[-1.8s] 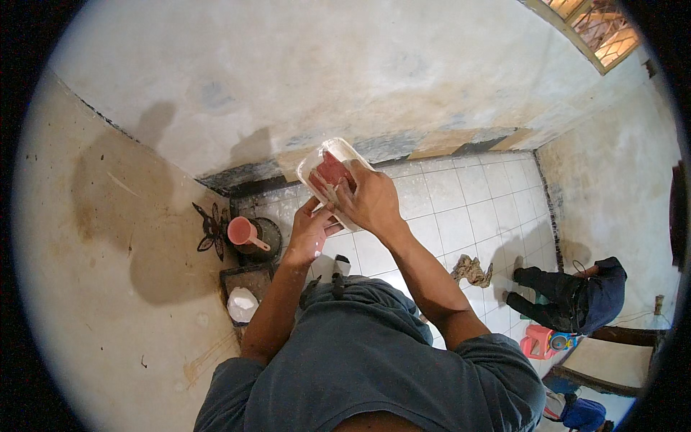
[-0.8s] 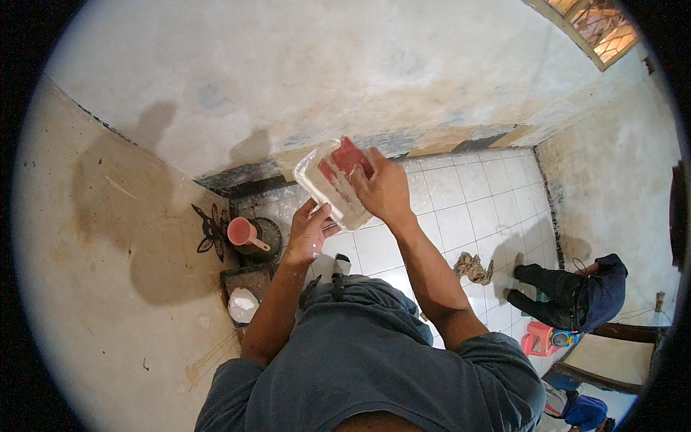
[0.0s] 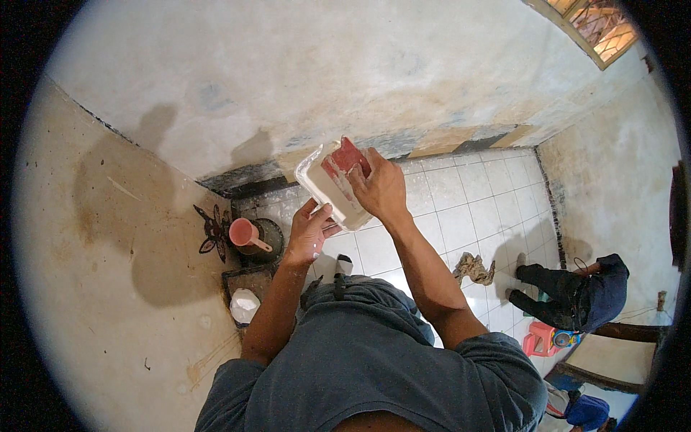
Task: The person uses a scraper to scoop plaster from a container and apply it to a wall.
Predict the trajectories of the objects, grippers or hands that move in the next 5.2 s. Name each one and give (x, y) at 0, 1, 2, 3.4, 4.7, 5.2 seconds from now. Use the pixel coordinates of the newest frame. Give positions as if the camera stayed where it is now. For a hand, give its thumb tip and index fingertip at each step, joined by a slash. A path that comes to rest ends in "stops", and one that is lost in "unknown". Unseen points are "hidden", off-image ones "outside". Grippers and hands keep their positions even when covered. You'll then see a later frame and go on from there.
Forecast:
red plastic scraper: (345, 165) (344, 160) (324, 173) (339, 156) (345, 159) (355, 142)
right hand: (356, 167)/(364, 166) (353, 176)/(353, 160) (334, 199)/(331, 179) (352, 167)/(355, 164) (358, 162)/(356, 159) (368, 146)/(370, 141)

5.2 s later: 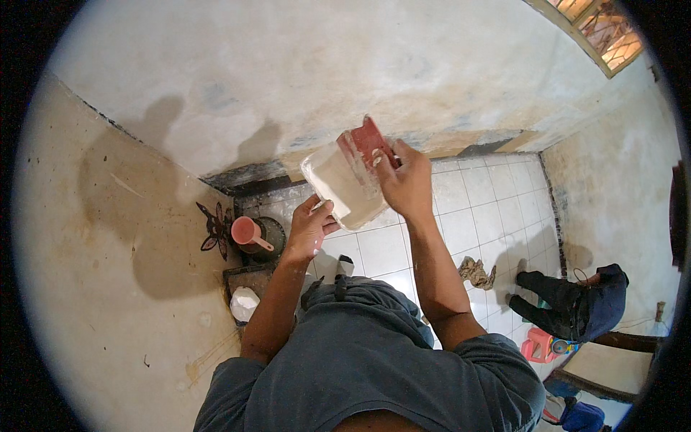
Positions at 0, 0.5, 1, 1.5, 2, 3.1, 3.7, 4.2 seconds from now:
white plastic plaster container: (343, 186) (326, 194) (301, 199) (287, 192) (267, 156) (286, 138) (339, 142) (336, 149)
red plastic scraper: (365, 148) (351, 174) (318, 185) (277, 186) (277, 141) (319, 125) (338, 128) (352, 135)
left hand: (330, 202)/(332, 193) (307, 207)/(315, 192) (280, 215)/(295, 189) (254, 195)/(277, 175) (238, 153)/(269, 140) (252, 133)/(284, 119) (308, 134)/(334, 119) (308, 144)/(330, 128)
right hand: (379, 153)/(380, 148) (368, 171)/(370, 174) (331, 187)/(335, 182) (286, 196)/(297, 195) (286, 155)/(290, 153) (327, 135)/(325, 135) (347, 133)/(352, 136) (366, 150)/(369, 144)

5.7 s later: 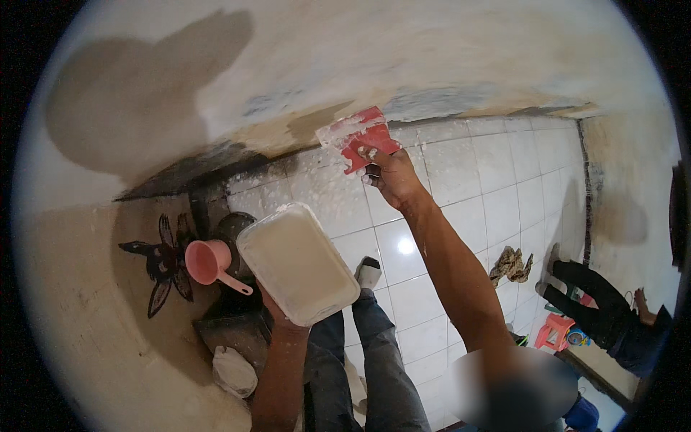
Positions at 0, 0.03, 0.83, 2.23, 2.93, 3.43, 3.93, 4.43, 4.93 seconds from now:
white plastic plaster container: (298, 264) (298, 264) (283, 295) (253, 274) (280, 238) (293, 211) (303, 205) (285, 200) (263, 215)
red plastic scraper: (360, 138) (357, 137) (332, 88) (267, 94) (293, 237) (298, 208) (304, 199) (329, 165) (366, 111)
left hand: (256, 274)/(280, 248) (256, 276)/(280, 249) (244, 309)/(262, 278) (221, 285)/(239, 259) (245, 238)/(268, 216) (252, 204)/(289, 186) (262, 194)/(296, 176) (248, 200)/(275, 176) (228, 230)/(249, 211)
right hand: (364, 149)/(361, 145) (361, 148)/(358, 143) (341, 82)/(337, 83) (250, 120)/(279, 103) (311, 241)/(322, 235) (315, 212)/(318, 210) (325, 205)/(330, 201) (344, 180)/(342, 177) (378, 104)/(371, 101)

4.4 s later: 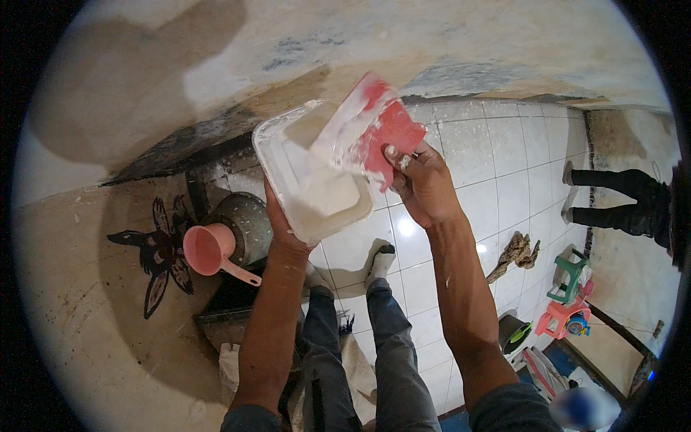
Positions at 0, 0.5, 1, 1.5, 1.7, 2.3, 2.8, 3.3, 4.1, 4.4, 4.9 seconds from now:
white plastic plaster container: (311, 172) (278, 192) (279, 201) (278, 207) (277, 208) (271, 213) (265, 217) (263, 215) (259, 223) (257, 226) (251, 235)
red plastic scraper: (369, 130) (410, 73) (417, 105) (444, 42) (448, 71) (460, 16) (448, 59) (457, 80) (456, 77) (296, 90) (398, 79)
left hand: (265, 171)/(298, 143) (236, 210)/(260, 188) (237, 210)/(263, 187) (238, 216)/(264, 193) (236, 219)/(262, 195) (228, 228)/(256, 201) (221, 230)/(249, 201) (219, 232)/(248, 201) unknown
right hand: (389, 148)/(384, 145) (424, 67)/(415, 64) (421, 111)/(421, 102) (439, 46)/(426, 43) (451, 90)/(449, 76) (470, 18)/(447, 13) (407, 65)/(418, 62) (437, 98)/(439, 89) (431, 85)/(439, 90) (290, 114)/(303, 104) (378, 93)/(391, 92)

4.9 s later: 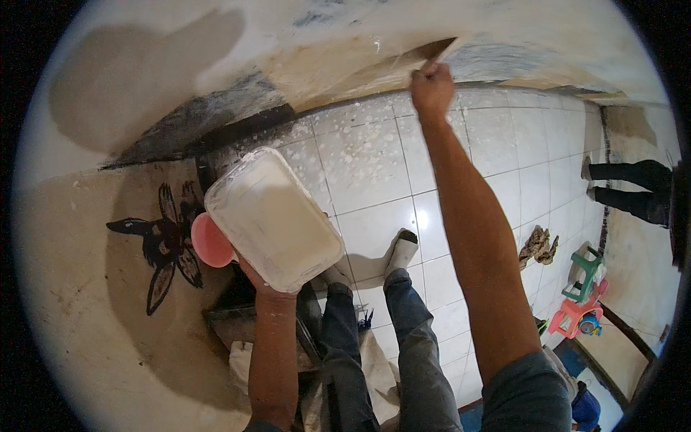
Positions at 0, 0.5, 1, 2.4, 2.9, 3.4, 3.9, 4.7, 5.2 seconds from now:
white plastic plaster container: (273, 220) (271, 220) (269, 220) hidden (264, 218) (261, 221) (263, 209) (292, 179) (278, 168)
red plastic scraper: (436, 57) (400, 85) (310, 103) (284, 104) (308, 70) (448, 54) (339, 99) (292, 171) (344, 106)
right hand: (416, 70)/(429, 71) (392, 97)/(397, 98) (318, 119)/(325, 115) (304, 124)/(316, 117) (296, 99)/(309, 86) (419, 63)/(431, 66) (340, 131)/(344, 119) (312, 166)/(319, 163) (361, 122)/(353, 122)

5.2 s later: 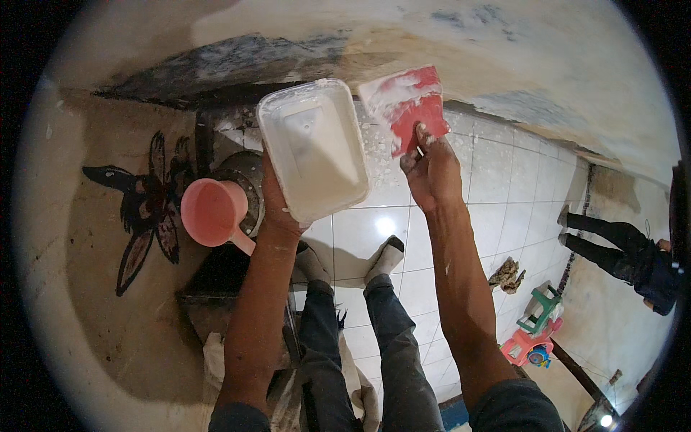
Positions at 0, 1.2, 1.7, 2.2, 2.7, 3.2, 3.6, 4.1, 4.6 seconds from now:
white plastic plaster container: (313, 149) (236, 204) (337, 199) (481, 195) (477, 162) (467, 165) (465, 167) (459, 172) (446, 170)
red plastic scraper: (406, 107) (302, 101) (386, 200) (504, 190) (524, 133) (537, 139) (512, 116) (554, 139) (505, 139)
left hand: (268, 143)/(305, 125) (189, 216)/(218, 182) (288, 188)/(331, 167) (461, 175)/(479, 163) (461, 155)/(472, 145) (453, 159)/(460, 147) (449, 162)/(456, 148) (442, 167)/(449, 150) (432, 168)/(431, 153)
right hand: (419, 128)/(409, 125) (310, 134)/(327, 125) (421, 211)/(421, 200) (521, 196)/(516, 194) (527, 145)/(526, 141) (540, 148)/(537, 144) (517, 116)/(511, 113) (547, 135)/(547, 134) (503, 143)/(502, 142)

